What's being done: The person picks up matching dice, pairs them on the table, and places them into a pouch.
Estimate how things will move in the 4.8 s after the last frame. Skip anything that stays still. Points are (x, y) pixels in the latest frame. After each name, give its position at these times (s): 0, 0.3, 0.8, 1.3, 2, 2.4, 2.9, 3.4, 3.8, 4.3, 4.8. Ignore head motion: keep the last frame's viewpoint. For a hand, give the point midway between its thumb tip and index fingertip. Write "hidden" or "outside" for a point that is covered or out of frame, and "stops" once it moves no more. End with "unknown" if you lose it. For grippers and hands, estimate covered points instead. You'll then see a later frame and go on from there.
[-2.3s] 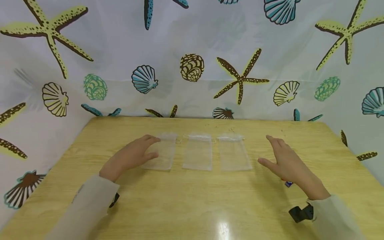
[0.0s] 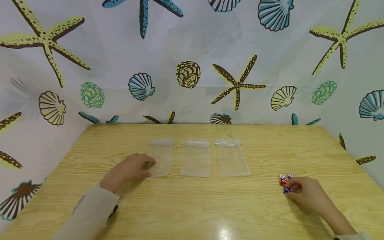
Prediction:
blue die: (287, 191) (286, 191) (280, 189) (259, 184) (226, 189) (215, 198) (211, 204) stops
right hand: (266, 185) (265, 186) (259, 184) (240, 179) (213, 183) (203, 192) (199, 197) (204, 194) (223, 188) (253, 180) (274, 174)

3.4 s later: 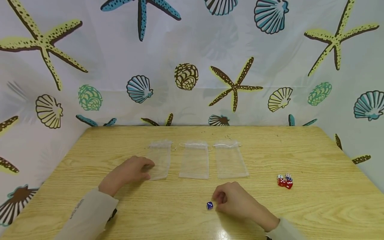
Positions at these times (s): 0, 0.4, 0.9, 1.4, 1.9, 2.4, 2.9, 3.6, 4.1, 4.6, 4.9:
blue die: (289, 179) (289, 179) (289, 179) (289, 179) (290, 179) (289, 179) (289, 179) (279, 174) (250, 184) (228, 195) (219, 201)
right hand: (203, 196) (222, 189) (251, 180) (272, 175) (272, 175) (269, 175) (269, 175) (259, 170) (233, 180) (214, 190) (207, 194)

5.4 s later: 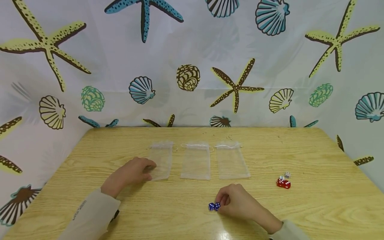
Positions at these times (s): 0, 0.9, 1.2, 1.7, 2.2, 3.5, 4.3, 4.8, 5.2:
sheer white drawstring pouch: (161, 161) (157, 164) (156, 164) (156, 163) (160, 162) (202, 160) (213, 165) (217, 163) (221, 165)
right hand: (206, 200) (209, 197) (210, 191) (208, 183) (208, 174) (208, 156) (212, 155) (214, 152) (219, 149)

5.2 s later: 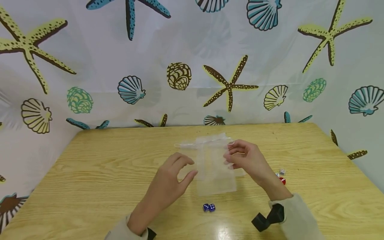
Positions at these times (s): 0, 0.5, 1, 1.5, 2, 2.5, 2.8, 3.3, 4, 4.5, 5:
sheer white drawstring pouch: (215, 165) (210, 169) (203, 175) (199, 172) (200, 167) (203, 168) (205, 171) (204, 167) (203, 166) (200, 166) (196, 163)
left hand: (186, 163) (169, 147) (176, 154) (178, 155) (183, 160) (188, 167) (188, 167) (184, 162) (189, 163) (183, 161) (179, 160)
right hand: (212, 149) (208, 151) (202, 156) (203, 154) (203, 152) (202, 156) (202, 158) (200, 159) (194, 161) (193, 162) (193, 166)

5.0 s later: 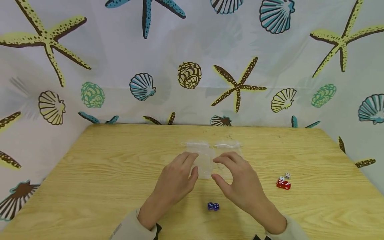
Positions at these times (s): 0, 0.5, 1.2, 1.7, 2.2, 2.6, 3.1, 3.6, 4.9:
blue die: (216, 207) (216, 207) (216, 207) (221, 189) (216, 170) (213, 169) (211, 172) (205, 166) (205, 166)
sheer white drawstring pouch: (203, 161) (203, 163) (204, 165) (204, 165) (206, 166) (208, 168) (210, 170) stops
left hand: (187, 158) (188, 159) (190, 160) (190, 161) (192, 162) stops
right hand: (201, 164) (205, 189) (204, 199) (206, 183) (202, 166) (200, 165) (204, 164) (204, 164) (205, 193)

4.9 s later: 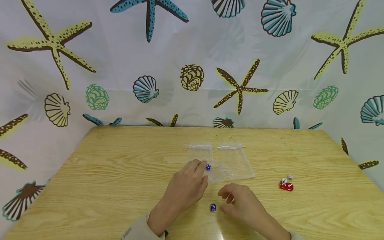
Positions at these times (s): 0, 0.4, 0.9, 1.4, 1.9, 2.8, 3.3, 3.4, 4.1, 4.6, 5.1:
blue die: (213, 207) (213, 207) (212, 210) (217, 209) (224, 195) (217, 170) (217, 172) (218, 172) (207, 172) (212, 170) (211, 169)
right hand: (207, 194) (203, 198) (201, 203) (204, 201) (209, 189) (203, 166) (203, 168) (204, 168) (207, 167) (205, 166) (209, 163)

